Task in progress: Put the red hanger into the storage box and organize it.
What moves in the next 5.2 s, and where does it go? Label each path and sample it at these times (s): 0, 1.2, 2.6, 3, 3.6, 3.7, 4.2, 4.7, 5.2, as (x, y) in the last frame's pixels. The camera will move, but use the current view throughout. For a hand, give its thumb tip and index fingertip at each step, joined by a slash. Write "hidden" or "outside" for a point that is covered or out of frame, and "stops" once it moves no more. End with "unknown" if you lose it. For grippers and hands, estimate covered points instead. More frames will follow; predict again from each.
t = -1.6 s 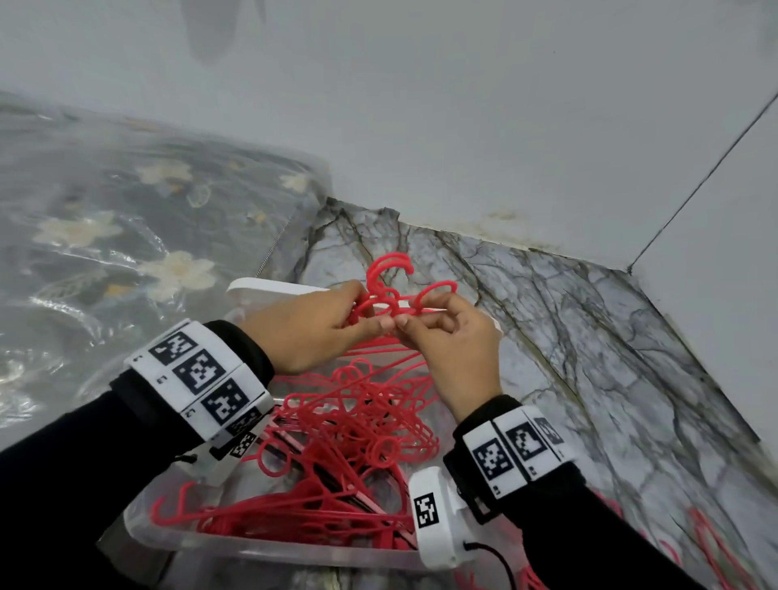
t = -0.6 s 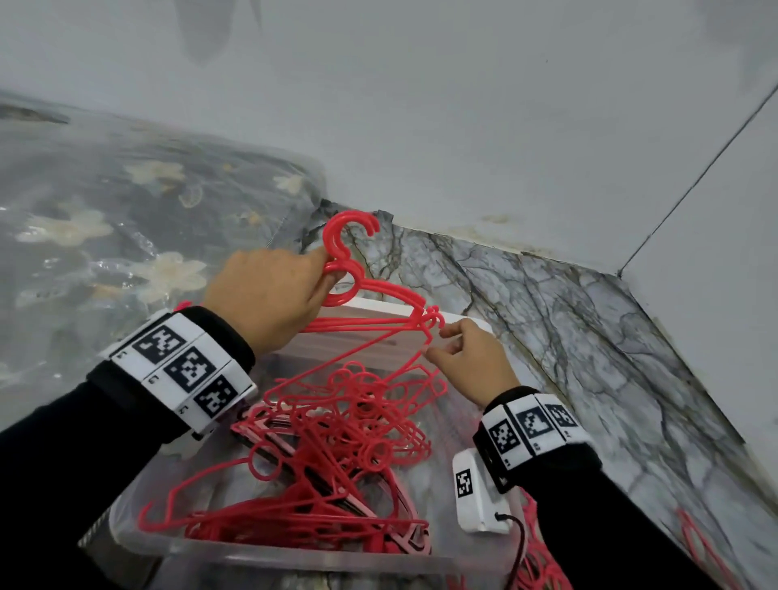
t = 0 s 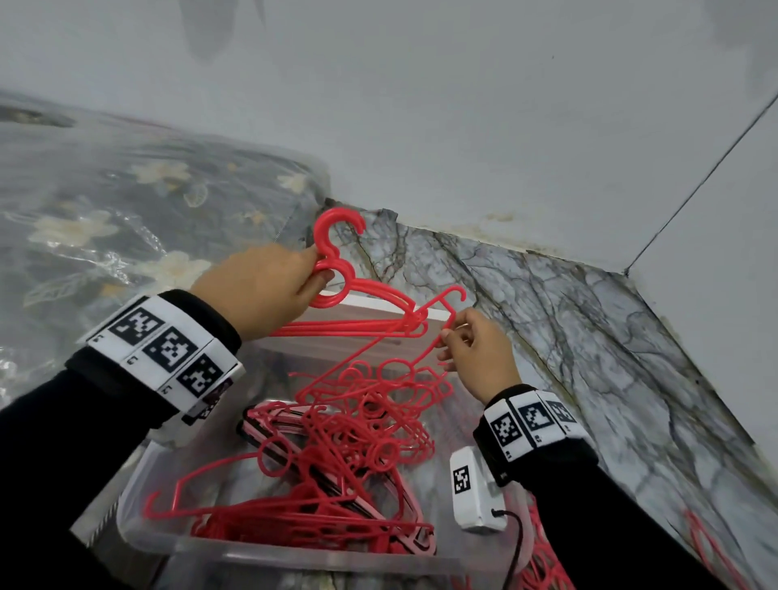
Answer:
bunch of red hangers: (331, 296) (325, 292) (361, 288) (371, 299) (357, 281) (351, 269) (348, 255) (348, 280) (377, 336)
red plastic hanger: (383, 355) (388, 368) (352, 356) (346, 371) (342, 356) (346, 343) (360, 331) (406, 348) hidden
left hand: (332, 271)/(310, 276) (321, 272)/(316, 280) (369, 273)/(353, 277) (376, 289)/(361, 293) (365, 261)/(360, 271) (355, 250)/(352, 257) (347, 228)/(354, 237) (362, 266)/(345, 277) (390, 322)/(374, 323)
right hand: (446, 329)/(446, 331) (449, 356)/(442, 358) (419, 356)/(414, 344) (384, 381)/(383, 373) (418, 379)/(415, 378) (419, 385)/(426, 392) (378, 356)/(383, 356) (431, 340)/(429, 336) (403, 343)/(413, 320)

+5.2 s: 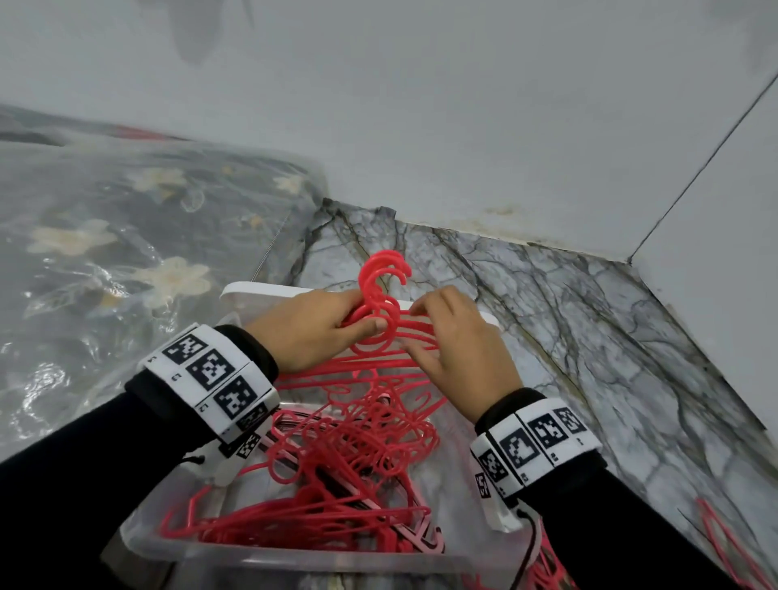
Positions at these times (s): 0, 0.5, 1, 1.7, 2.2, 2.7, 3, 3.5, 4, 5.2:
bunch of red hangers: (374, 335) (371, 331) (360, 302) (384, 305) (347, 289) (352, 294) (347, 293) (363, 293) (363, 288) (368, 306)
red plastic hanger: hidden hidden hidden hidden (412, 390) (381, 385) (396, 350) (404, 299) (402, 306) hidden
left hand: (387, 319)/(371, 321) (386, 322)/(354, 320) (375, 300)/(352, 296) (404, 297)/(371, 299) (366, 289)/(330, 294) (368, 295)/(339, 292) (361, 289)/(331, 291) (366, 272)/(354, 288) (376, 267)/(354, 291) (373, 296)/(350, 290)
right hand: (401, 340)/(411, 317) (408, 347)/(409, 326) (395, 401)/(379, 371) (388, 407)/(375, 402) (428, 328)/(427, 322) (371, 356)/(366, 354) (431, 289)/(420, 281) (475, 282)/(485, 273) (367, 331)/(370, 328) (411, 309)/(415, 306)

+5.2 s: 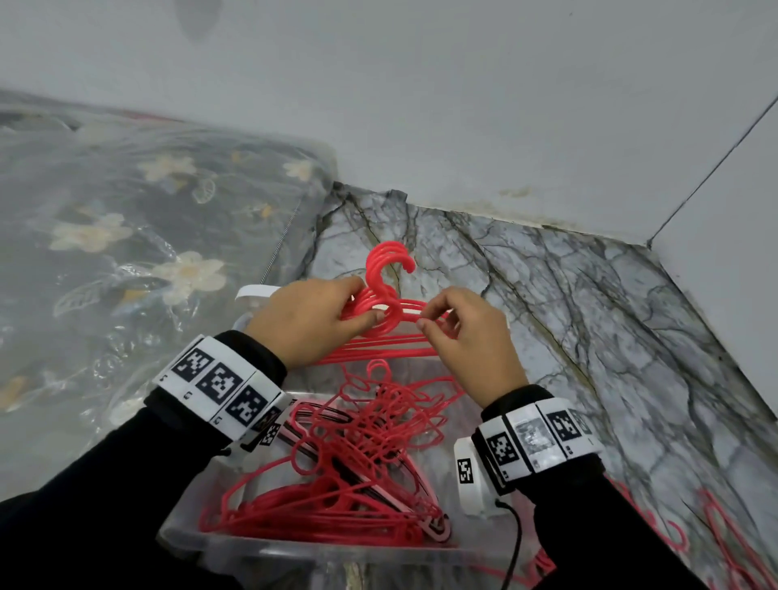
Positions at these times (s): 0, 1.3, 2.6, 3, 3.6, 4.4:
bunch of red hangers: (378, 319) (358, 293) (317, 246) (341, 256) (389, 285) (376, 289)
red plastic hanger: hidden (404, 348) (389, 297) (411, 329) (403, 331) hidden
left hand: (384, 310)/(361, 302) (378, 306)/(341, 289) (329, 235)/(300, 246) (353, 249)/(326, 263) (406, 294)/(371, 292) (386, 287)/(355, 278)
right hand: (421, 321)/(424, 320) (430, 323)/(420, 320) (422, 301)/(420, 293) (409, 311)/(416, 311) (392, 308)/(402, 311) (403, 395)/(385, 378)

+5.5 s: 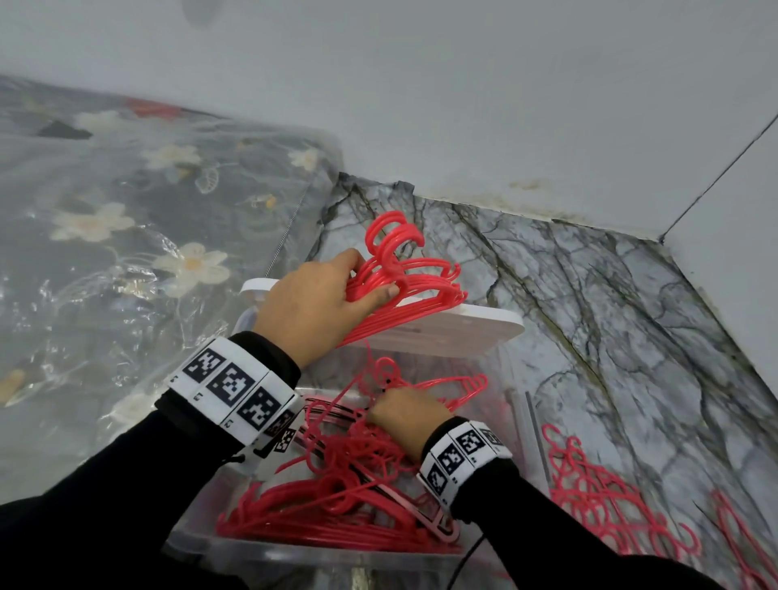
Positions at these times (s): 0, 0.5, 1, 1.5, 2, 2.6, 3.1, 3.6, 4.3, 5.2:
bunch of red hangers: (384, 286) (385, 292) (381, 286) (385, 292) (380, 291) (401, 330) (399, 329) (393, 312) (396, 315) (373, 280)
red plastic hanger: hidden hidden (423, 387) (429, 369) (427, 370) (442, 357) (440, 372) (420, 354) (422, 378) (436, 398)
left hand: (400, 286)/(362, 281) (402, 287)/(364, 281) (392, 284)/(355, 279) (399, 298)/(360, 282) (396, 297)/(358, 281) (388, 361)/(377, 317) (375, 368)/(376, 321) (375, 366)/(374, 312) (367, 369)/(373, 312) (368, 291)/(357, 282)
right hand: (382, 417)/(376, 413) (395, 390)/(388, 391) (428, 342)/(417, 343) (449, 309)/(438, 306) (467, 311)/(446, 312) (502, 272)/(484, 270) (493, 288)/(486, 276) (406, 383)/(409, 358) (399, 361)/(407, 363) (438, 397)/(431, 395)

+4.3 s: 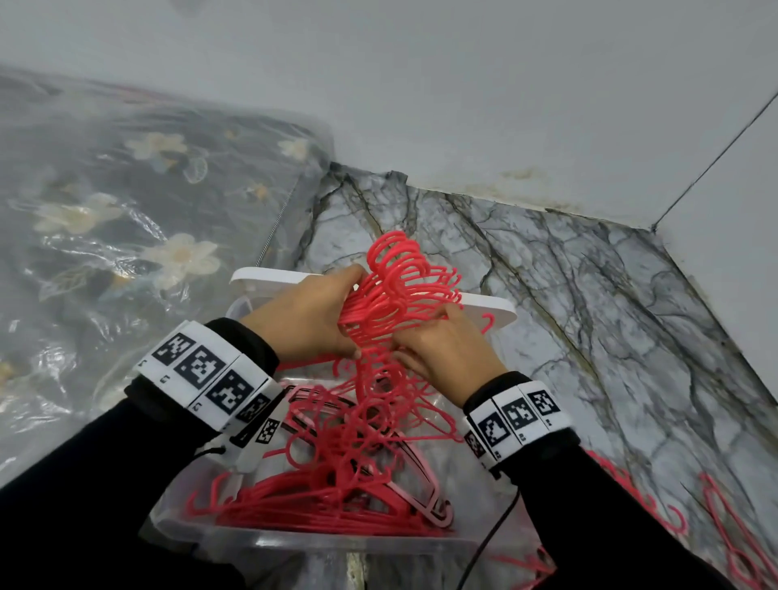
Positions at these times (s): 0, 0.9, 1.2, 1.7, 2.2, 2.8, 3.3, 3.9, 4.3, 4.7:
bunch of red hangers: (387, 302) (363, 267) (349, 254) (352, 243) (396, 281) (376, 280) (370, 269) (369, 266) (359, 255) (347, 241)
red plastic hanger: (413, 365) (429, 385) (439, 358) (409, 313) hidden hidden hidden hidden hidden hidden
left hand: (358, 356)/(363, 299) (358, 278)/(347, 269) (353, 266)/(336, 257) (362, 250)/(336, 253) (410, 284)/(364, 301) (383, 272)/(353, 272) (382, 266)/(347, 270) (377, 263)/(340, 266) (370, 251)/(337, 253) (353, 237)/(325, 245)
right hand: (391, 349)/(398, 350) (430, 384)/(423, 383) (456, 341)/(460, 344) (424, 310)/(412, 308) (396, 302)/(392, 302) (383, 452)/(394, 422) (375, 395)/(367, 401) (374, 419)/(365, 403) (374, 355)/(370, 360) (344, 418)/(338, 417)

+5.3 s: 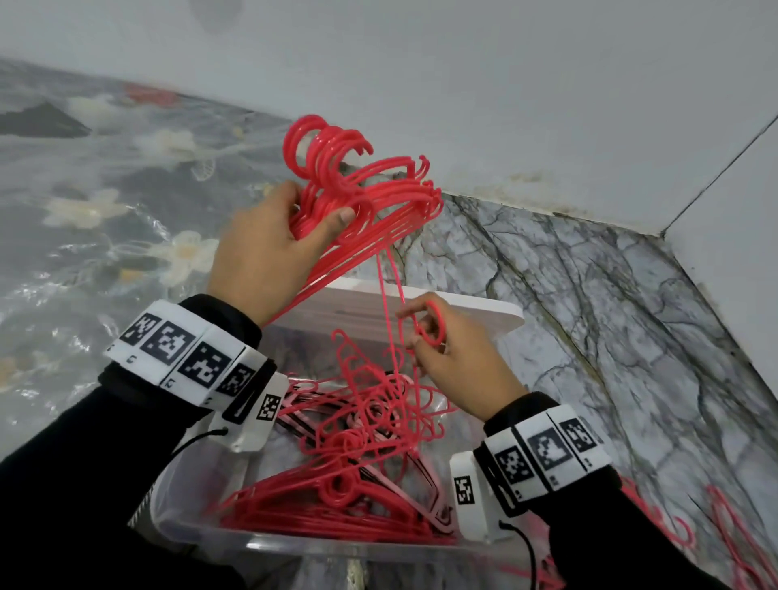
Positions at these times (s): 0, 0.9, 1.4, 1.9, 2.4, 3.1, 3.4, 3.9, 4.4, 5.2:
bunch of red hangers: (340, 217) (350, 229) (381, 272) (394, 293) (382, 272) (375, 267) (366, 256) (379, 281) (395, 294) (405, 314)
red plastic hanger: (399, 335) (432, 359) (409, 333) hidden hidden hidden hidden hidden hidden hidden
red plastic hanger: hidden hidden hidden hidden hidden (293, 483) (329, 434) (389, 329) hidden hidden
left hand: (348, 206)/(317, 219) (361, 226)/(330, 232) (400, 280)/(359, 271) (421, 309)/(384, 298) (396, 281)/(371, 262) (387, 274)/(359, 261) (375, 262)/(346, 254) (387, 309)/(356, 275) (395, 313)/(376, 290) (416, 347)/(394, 282)
right hand: (412, 334)/(395, 319) (410, 387)/(406, 387) (413, 300)/(428, 289) (418, 291)/(434, 290) (387, 439)/(386, 436) (352, 444)/(349, 441) (350, 428)/(346, 420) (435, 329)/(439, 326) (445, 313)/(452, 295) (445, 317)/(421, 285)

